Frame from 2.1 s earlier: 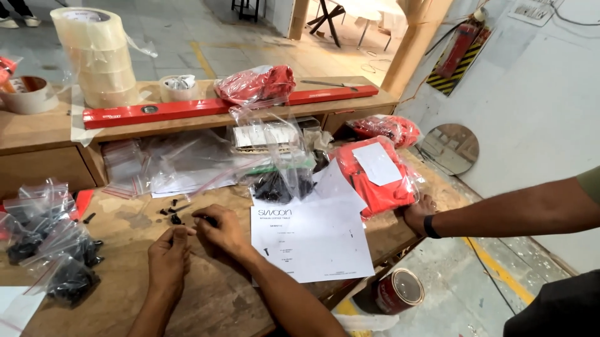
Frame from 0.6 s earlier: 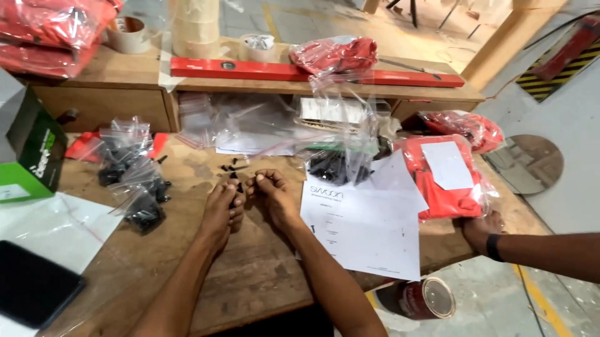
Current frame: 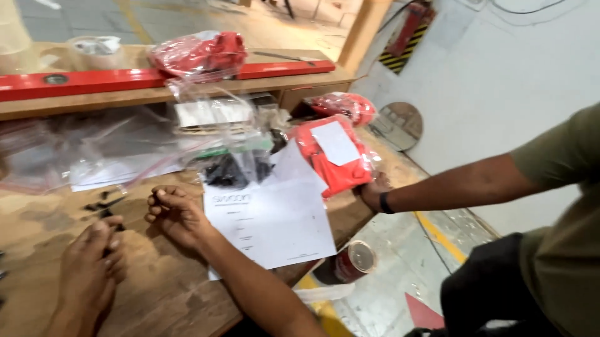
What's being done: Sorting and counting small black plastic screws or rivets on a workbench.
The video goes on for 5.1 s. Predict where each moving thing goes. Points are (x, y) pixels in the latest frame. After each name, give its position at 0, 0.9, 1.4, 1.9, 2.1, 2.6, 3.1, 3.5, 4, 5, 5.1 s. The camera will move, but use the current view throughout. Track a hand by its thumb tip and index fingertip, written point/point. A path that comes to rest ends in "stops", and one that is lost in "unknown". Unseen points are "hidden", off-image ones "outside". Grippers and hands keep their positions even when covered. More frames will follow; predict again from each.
handful of small black screws: (111, 242) (121, 239) (120, 239) (120, 241) (118, 239) (123, 238) (121, 239) (130, 238) stops
left hand: (105, 223)/(124, 222) (58, 234)/(120, 212) (32, 246)/(120, 206) (32, 246)/(118, 207) (35, 244)/(118, 206) (41, 241)/(126, 206) (48, 238)/(129, 207) (63, 233)/(133, 213) (60, 233)/(134, 211) (79, 230)/(134, 213) (107, 228)/(135, 214)
right hand: (162, 195)/(161, 195) (151, 219)/(145, 211) (139, 236)/(127, 227) (139, 252)/(123, 220) (136, 245)/(126, 235) (141, 233)/(140, 227) (157, 215)/(152, 212) (154, 225)/(137, 217) (150, 223)/(140, 214) stops

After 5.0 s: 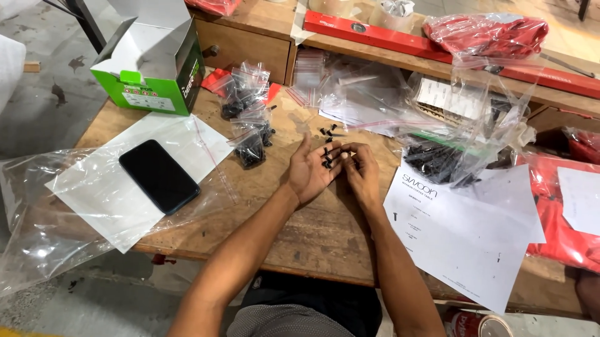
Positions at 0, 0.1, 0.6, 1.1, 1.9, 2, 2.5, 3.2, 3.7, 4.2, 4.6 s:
handful of small black screws: (327, 161) (327, 161) (326, 164) (323, 163) (319, 162) (315, 164) (320, 160) (317, 162) (281, 144) (278, 146) (308, 152)
left hand: (309, 134)/(341, 142) (323, 143)/(340, 143) (327, 151)/(337, 147) (329, 159)/(337, 150) (317, 147)/(326, 150) (315, 148)/(324, 151) (318, 144)/(325, 149) (317, 146)/(323, 150) (280, 133)/(284, 140) (278, 138)/(283, 143) (309, 135)/(312, 147)
right hand: (343, 156)/(343, 148) (346, 154)/(346, 146) (348, 156)/(347, 145) (334, 161)/(332, 148) (383, 147)/(402, 133) (405, 149)/(419, 141) (389, 142)/(405, 130) (426, 146)/(430, 127) (459, 158)/(433, 131) (439, 152)/(406, 128) (447, 148)/(418, 125)

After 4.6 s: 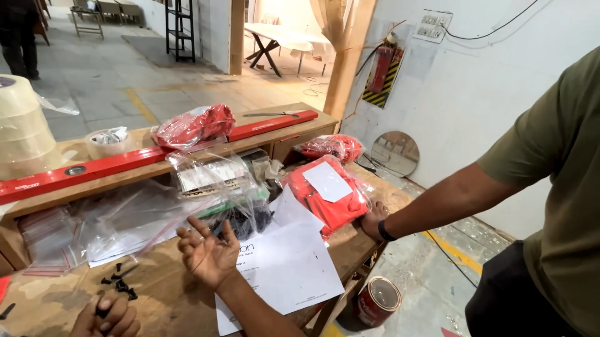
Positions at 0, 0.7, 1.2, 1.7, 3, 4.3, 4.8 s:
left hand: (92, 299)/(104, 308) (162, 276)/(180, 261) (194, 245)/(201, 216) (196, 236)/(200, 210) (83, 303)/(104, 297) (116, 298)/(115, 293) (120, 303)/(119, 294)
right hand: (226, 220)/(191, 218) (233, 216)/(201, 212) (244, 215)/(212, 212) (235, 212)/(198, 210) (220, 224)/(187, 225) (143, 292)/(132, 280) (143, 295)/(136, 289)

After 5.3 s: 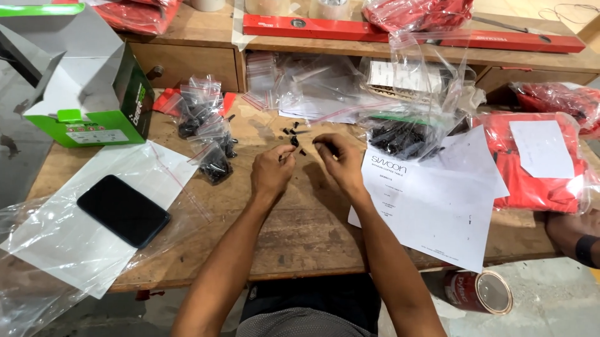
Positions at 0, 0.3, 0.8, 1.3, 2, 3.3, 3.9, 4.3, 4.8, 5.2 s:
white Swoon instruction sheet: (424, 205) (424, 205) (424, 205) (424, 205) (424, 205) (424, 205) (413, 207) (392, 202) stops
right hand: (316, 148)/(315, 141) (361, 193)/(357, 181) (509, 310)/(509, 303) (506, 318)/(490, 296) (434, 331)/(432, 330) (414, 221)/(418, 212) (335, 217)/(357, 193) (328, 215)/(336, 186) (292, 146)/(293, 140) (301, 143)/(304, 141)

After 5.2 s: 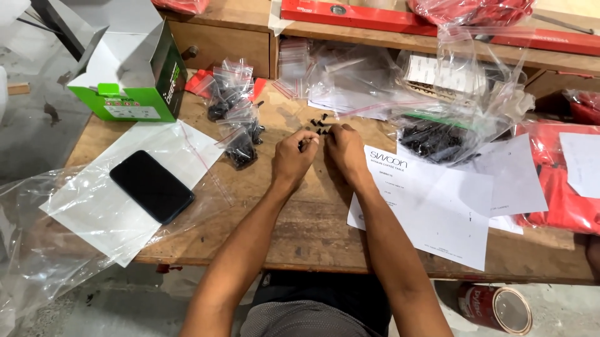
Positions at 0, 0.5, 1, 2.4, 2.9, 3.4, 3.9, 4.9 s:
small cluster of black screws: (321, 125) (321, 125) (321, 125) (349, 130) (324, 130) (351, 125) (335, 119) (330, 132)
right hand: (329, 135)/(332, 133) (366, 118)/(363, 120) (355, 121)/(350, 120) (347, 121)/(346, 124) (322, 129)/(322, 120) (348, 113)/(342, 114) (328, 117)/(329, 115) (330, 131)/(324, 133)

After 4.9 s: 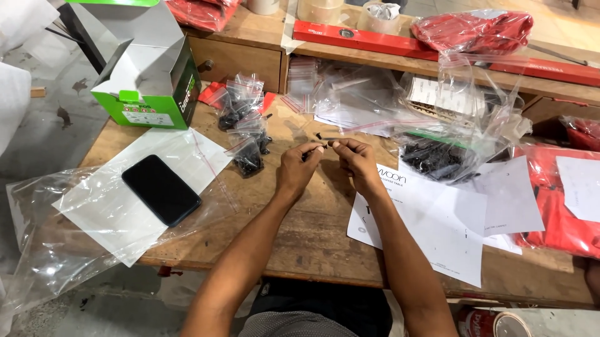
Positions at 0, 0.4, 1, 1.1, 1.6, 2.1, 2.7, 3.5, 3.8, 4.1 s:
right hand: (336, 144)/(330, 146) (331, 150)/(327, 146) (331, 151)/(328, 150) (332, 151)/(327, 150) (325, 156)/(321, 147) (329, 156)/(327, 145) (329, 154)/(328, 147) (328, 158)/(326, 148) (337, 157)/(335, 149) (337, 164)/(334, 160)

